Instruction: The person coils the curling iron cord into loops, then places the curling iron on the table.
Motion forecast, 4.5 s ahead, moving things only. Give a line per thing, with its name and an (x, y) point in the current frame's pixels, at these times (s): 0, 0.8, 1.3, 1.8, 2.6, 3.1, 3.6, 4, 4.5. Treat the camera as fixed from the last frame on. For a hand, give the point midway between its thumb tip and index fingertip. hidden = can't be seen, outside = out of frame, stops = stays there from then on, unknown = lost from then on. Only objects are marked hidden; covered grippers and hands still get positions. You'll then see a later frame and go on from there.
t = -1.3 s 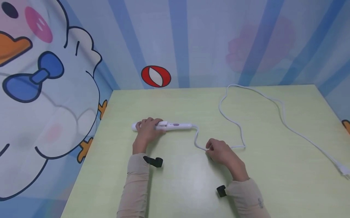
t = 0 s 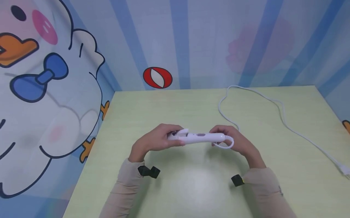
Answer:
white curling iron: (183, 138) (177, 137) (175, 125) (175, 128) (178, 140) (176, 133) (173, 125) (173, 125) (181, 129)
left hand: (184, 137) (179, 136) (176, 126) (176, 128) (181, 140) (180, 134) (175, 126) (177, 125) (184, 132)
right hand: (209, 136) (205, 129) (201, 130) (206, 133) (208, 127) (204, 125) (201, 124) stops

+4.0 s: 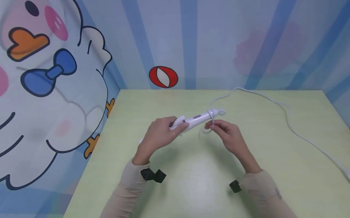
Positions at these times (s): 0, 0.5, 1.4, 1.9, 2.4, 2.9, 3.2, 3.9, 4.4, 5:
white curling iron: (179, 125) (186, 129) (183, 139) (182, 125) (183, 121) (185, 128) (184, 137) (185, 141) (185, 129) (184, 128)
white power cord with plug: (247, 90) (249, 91) (248, 93) (248, 92) (247, 92) (245, 94) (244, 96) (244, 98) (244, 104) (244, 103)
left hand: (182, 125) (189, 132) (186, 141) (184, 127) (185, 123) (187, 131) (186, 140) (189, 141) (187, 131) (187, 128)
right hand: (206, 125) (206, 124) (213, 121) (209, 121) (207, 124) (208, 124) (210, 125) (209, 125) (208, 128) (203, 130)

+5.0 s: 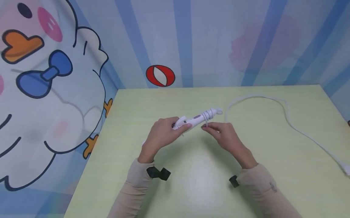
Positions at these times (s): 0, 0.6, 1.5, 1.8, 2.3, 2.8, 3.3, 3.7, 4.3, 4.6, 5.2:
white curling iron: (182, 126) (185, 133) (184, 141) (184, 133) (181, 123) (181, 121) (185, 126) (185, 134) (185, 134) (185, 129) (182, 119)
white power cord with plug: (241, 99) (243, 101) (242, 101) (250, 122) (243, 124) (242, 124) (243, 118) (242, 118) (234, 101) (237, 108) (241, 128)
left hand: (184, 125) (187, 135) (190, 141) (187, 134) (184, 125) (184, 122) (188, 127) (187, 136) (189, 136) (187, 131) (184, 121)
right hand: (201, 127) (208, 126) (206, 124) (205, 123) (202, 125) (202, 124) (208, 122) (205, 122) (207, 120) (204, 121) (202, 124)

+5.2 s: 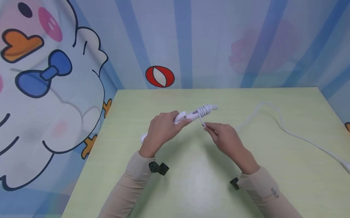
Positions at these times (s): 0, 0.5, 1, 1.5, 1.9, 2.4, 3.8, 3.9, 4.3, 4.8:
white curling iron: (181, 120) (185, 125) (188, 134) (188, 140) (185, 140) (182, 127) (189, 134) (190, 138) (188, 142) (186, 137)
white power cord with plug: (240, 130) (235, 120) (219, 129) (217, 140) (213, 140) (206, 118) (218, 130) (220, 134) (219, 141) (210, 133)
left hand: (183, 122) (188, 126) (191, 134) (189, 142) (189, 142) (184, 129) (191, 136) (191, 138) (190, 144) (190, 138)

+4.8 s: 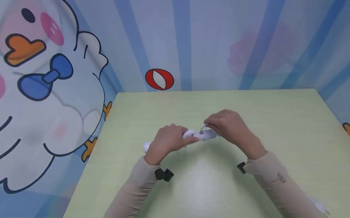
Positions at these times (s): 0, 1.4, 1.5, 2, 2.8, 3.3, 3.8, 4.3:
white curling iron: (186, 139) (187, 126) (189, 128) (188, 133) (188, 143) (185, 133) (182, 120) (185, 123)
white power cord with plug: (209, 134) (209, 114) (211, 117) (214, 126) (215, 142) (204, 128) (200, 110) (205, 112)
left hand: (190, 139) (190, 124) (190, 126) (189, 132) (191, 144) (190, 133) (184, 121) (187, 121)

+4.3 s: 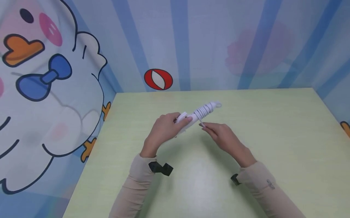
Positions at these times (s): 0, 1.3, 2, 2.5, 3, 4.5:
white curling iron: (184, 123) (191, 145) (187, 133) (181, 121) (186, 124) (192, 152)
white power cord with plug: (203, 111) (219, 145) (204, 128) (199, 109) (206, 112) (220, 152)
left hand: (186, 120) (193, 145) (190, 133) (184, 120) (189, 121) (194, 152)
right hand: (199, 126) (204, 121) (203, 123) (199, 123) (199, 126) (202, 120)

